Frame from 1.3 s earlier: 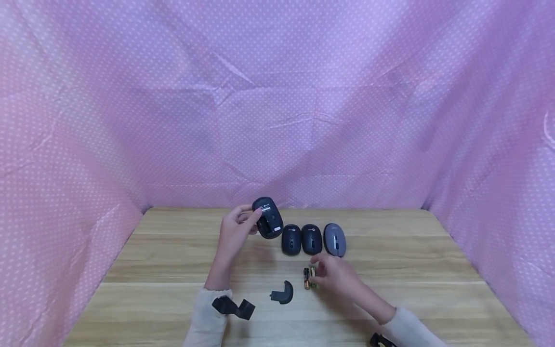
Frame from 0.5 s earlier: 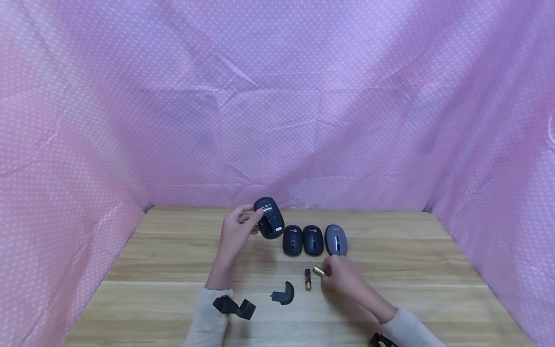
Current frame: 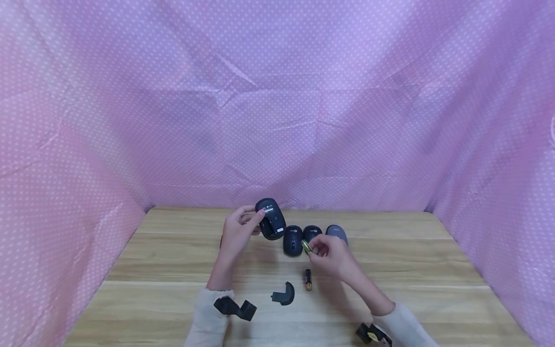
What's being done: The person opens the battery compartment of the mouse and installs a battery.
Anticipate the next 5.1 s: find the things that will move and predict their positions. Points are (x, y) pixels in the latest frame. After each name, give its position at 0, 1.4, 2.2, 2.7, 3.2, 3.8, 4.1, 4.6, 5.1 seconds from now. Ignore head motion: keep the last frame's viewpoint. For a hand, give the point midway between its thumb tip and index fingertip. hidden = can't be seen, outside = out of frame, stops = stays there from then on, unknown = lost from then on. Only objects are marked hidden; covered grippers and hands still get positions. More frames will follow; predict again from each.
black wireless mouse: (271, 219) (279, 219) (283, 220) (286, 222) (288, 225) (282, 224) (267, 218) stops
green and gold battery: (307, 249) (285, 231) (282, 228) (282, 230) (283, 233) (279, 232) (264, 226) stops
left hand: (259, 212) (267, 214) (271, 213) (274, 216) (277, 218) (270, 216) (255, 211) stops
right hand: (309, 256) (280, 234) (283, 227) (282, 232) (285, 234) (280, 239) (277, 258) (283, 297) (289, 306)

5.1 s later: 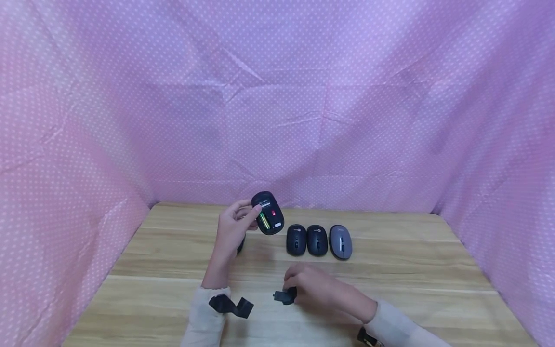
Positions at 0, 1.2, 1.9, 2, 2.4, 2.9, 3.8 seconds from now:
black wireless mouse: (268, 213) (275, 216) (281, 217) (281, 216) (283, 215) (284, 214) (284, 211)
green and gold battery: (265, 221) (272, 224) (278, 223) (278, 222) (279, 220) hidden hidden
black battery cover: (287, 296) (282, 252) (283, 232) (283, 231) (285, 230) stops
left hand: (255, 206) (264, 209) (270, 210) (270, 210) (271, 209) (273, 207) (278, 210)
right hand: (287, 300) (285, 261) (284, 234) (285, 233) (293, 223) (290, 218) (289, 218)

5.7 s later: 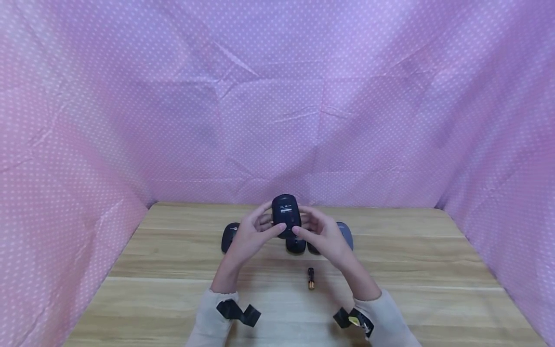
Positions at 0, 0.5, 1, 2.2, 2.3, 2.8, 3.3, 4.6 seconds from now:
black wireless mouse: (286, 216) (289, 213) (283, 216) (273, 232) (273, 232) (274, 236) (276, 237) (274, 240)
left hand: (278, 213) (279, 217) (272, 210) (263, 232) (263, 232) (264, 234) (266, 237) (222, 242)
right hand: (291, 220) (295, 216) (291, 217) (276, 235) (277, 235) (277, 238) (277, 238) (235, 239)

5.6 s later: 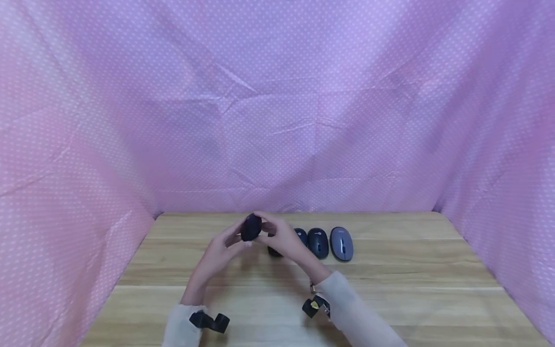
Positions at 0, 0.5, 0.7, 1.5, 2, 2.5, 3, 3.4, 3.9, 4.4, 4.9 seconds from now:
black wireless mouse: (251, 227) (274, 212) (281, 212) (287, 215) (286, 214) (284, 215) (274, 210) (248, 205) (245, 205) (248, 205) (251, 205)
black battery cover: hidden (275, 227) (280, 228) (288, 230) (287, 230) (287, 232) (280, 236) (274, 240) (276, 270) (279, 286) (278, 284)
left hand: (245, 231) (267, 214) (270, 205) (277, 208) (276, 208) (275, 209) (262, 206) (235, 201) (233, 201) (237, 200) (239, 201)
right hand: (250, 227) (274, 211) (282, 208) (280, 218) (279, 218) (278, 218) (275, 230) (275, 243) (275, 271) (280, 290) (280, 288)

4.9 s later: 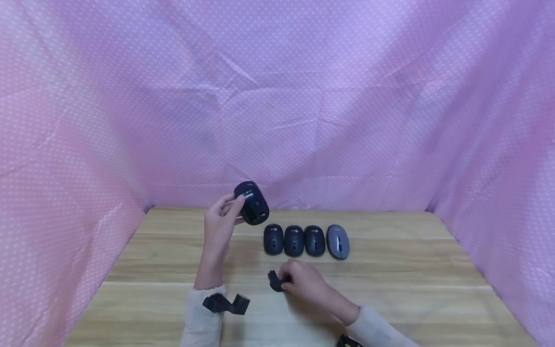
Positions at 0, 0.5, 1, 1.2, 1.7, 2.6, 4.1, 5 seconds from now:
black wireless mouse: (251, 202) (253, 204) (253, 204) (254, 204) (256, 204) (265, 207) (276, 205) (285, 210)
black and copper battery: (311, 281) (311, 281) (311, 281) (309, 279) (310, 276) (304, 247) (279, 219) (282, 221)
left hand: (239, 198) (240, 198) (240, 199) (242, 199) (243, 199) (253, 202) (265, 202) (273, 205)
right hand: (279, 287) (281, 282) (299, 273) (304, 277) (307, 282) (300, 253) (278, 222) (284, 220)

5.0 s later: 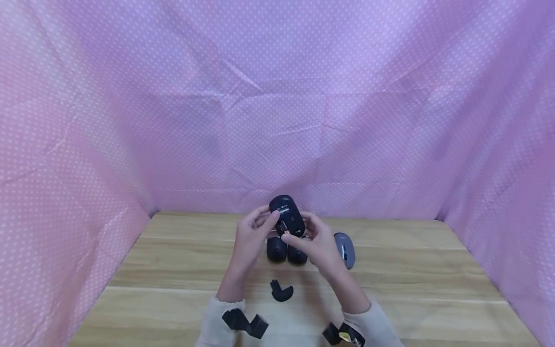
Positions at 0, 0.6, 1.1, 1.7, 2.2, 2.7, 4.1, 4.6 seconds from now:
black wireless mouse: (287, 216) (286, 215) (287, 214) (288, 215) (288, 216) (284, 217) (267, 211) (269, 213)
black and copper battery: (284, 227) (283, 225) (282, 224) (283, 226) (284, 226) (280, 226) (264, 222) (266, 223)
left hand: (275, 211) (273, 209) (275, 208) (276, 209) (276, 210) (273, 210) (255, 205) (257, 206)
right hand: (285, 226) (285, 225) (285, 223) (286, 225) (286, 227) (281, 229) (279, 299) (281, 299)

